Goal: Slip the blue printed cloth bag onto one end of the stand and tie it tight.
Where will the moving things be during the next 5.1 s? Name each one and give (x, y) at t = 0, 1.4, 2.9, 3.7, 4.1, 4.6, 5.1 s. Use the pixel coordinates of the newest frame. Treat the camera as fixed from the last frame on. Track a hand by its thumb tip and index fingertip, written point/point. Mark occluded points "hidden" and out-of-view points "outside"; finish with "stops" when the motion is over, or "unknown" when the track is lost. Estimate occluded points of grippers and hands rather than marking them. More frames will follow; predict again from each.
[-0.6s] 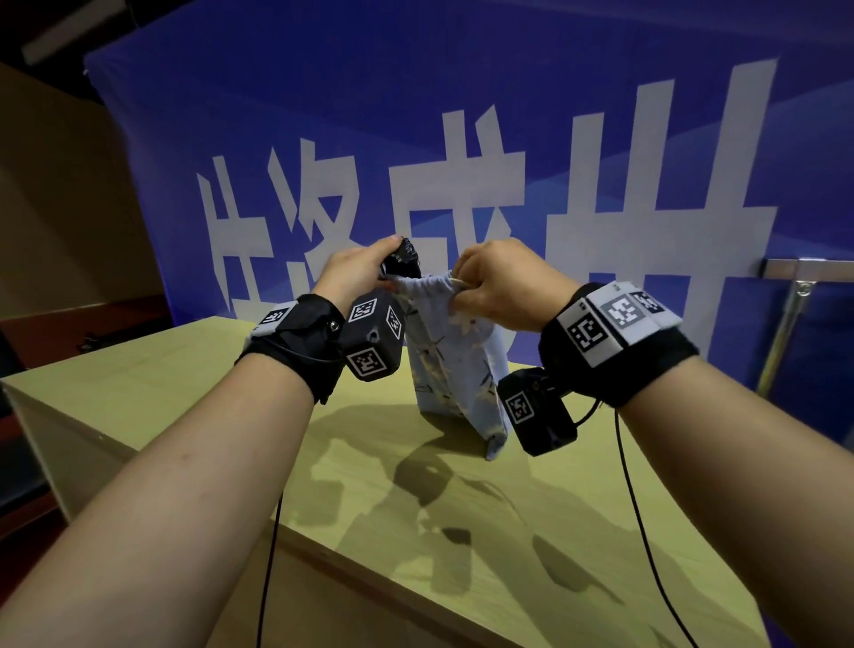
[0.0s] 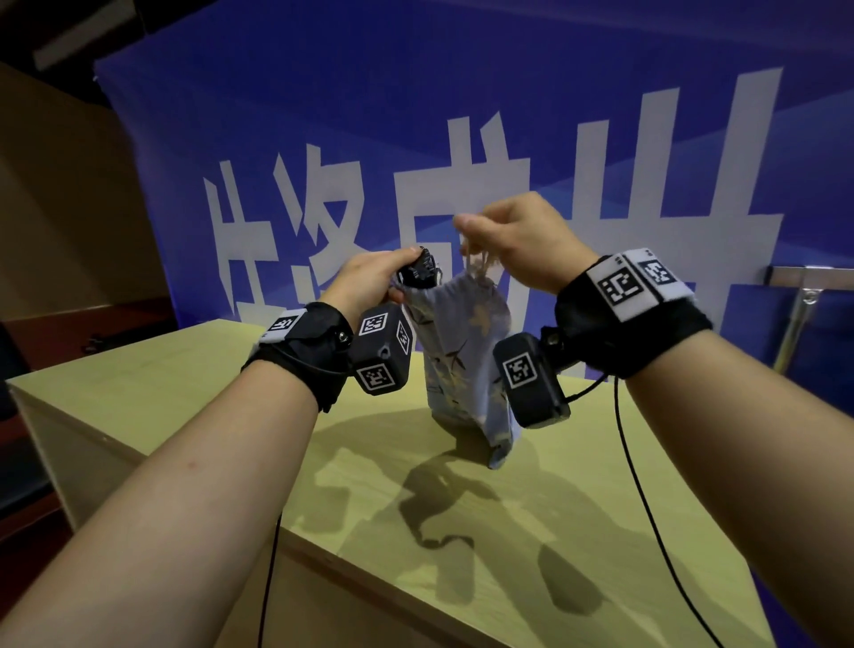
blue printed cloth drawstring bag: (463, 358) (473, 363) (496, 365) (506, 366) (581, 389) outside outside
left hand: (418, 244)/(421, 267) (446, 249)/(450, 269) (493, 272)/(489, 277) (489, 243)/(489, 237) (608, 175)/(593, 187) outside outside
right hand: (454, 216)/(465, 256) (475, 262)/(478, 282) (472, 220)/(468, 215) (525, 210)/(502, 177) (613, 158)/(601, 122) outside outside

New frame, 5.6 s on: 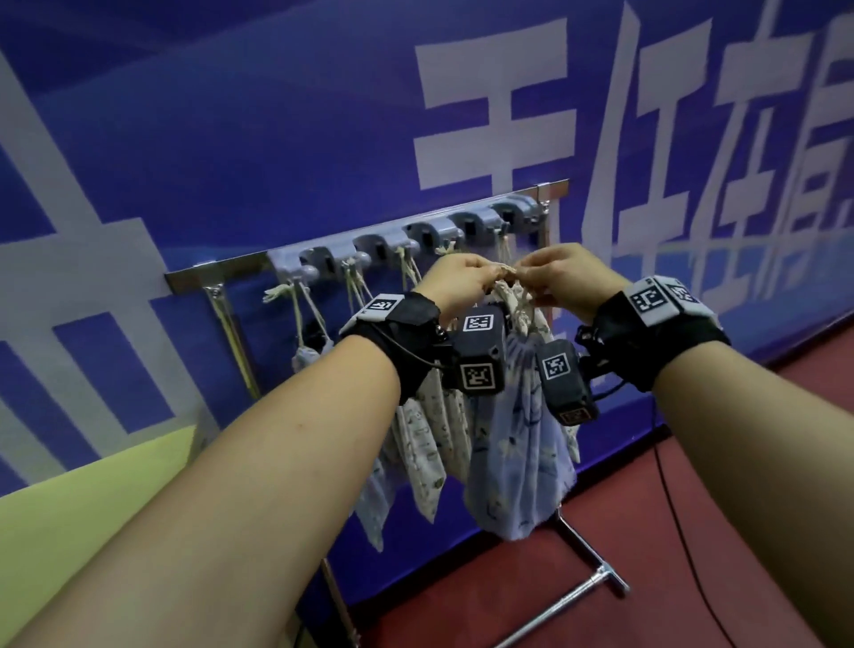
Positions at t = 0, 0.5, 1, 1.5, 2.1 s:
blue printed cloth drawstring bag: (518, 434) (588, 422) (646, 409) (579, 334) (570, 369)
left hand: (499, 268)/(505, 275) (545, 259)/(552, 268) (594, 234)/(597, 242) (530, 208)/(527, 214) (526, 224)/(518, 223)
right hand: (515, 272)/(507, 281) (566, 261)/(558, 272) (615, 223)/(605, 230) (550, 204)/(545, 205) (542, 237)/(535, 236)

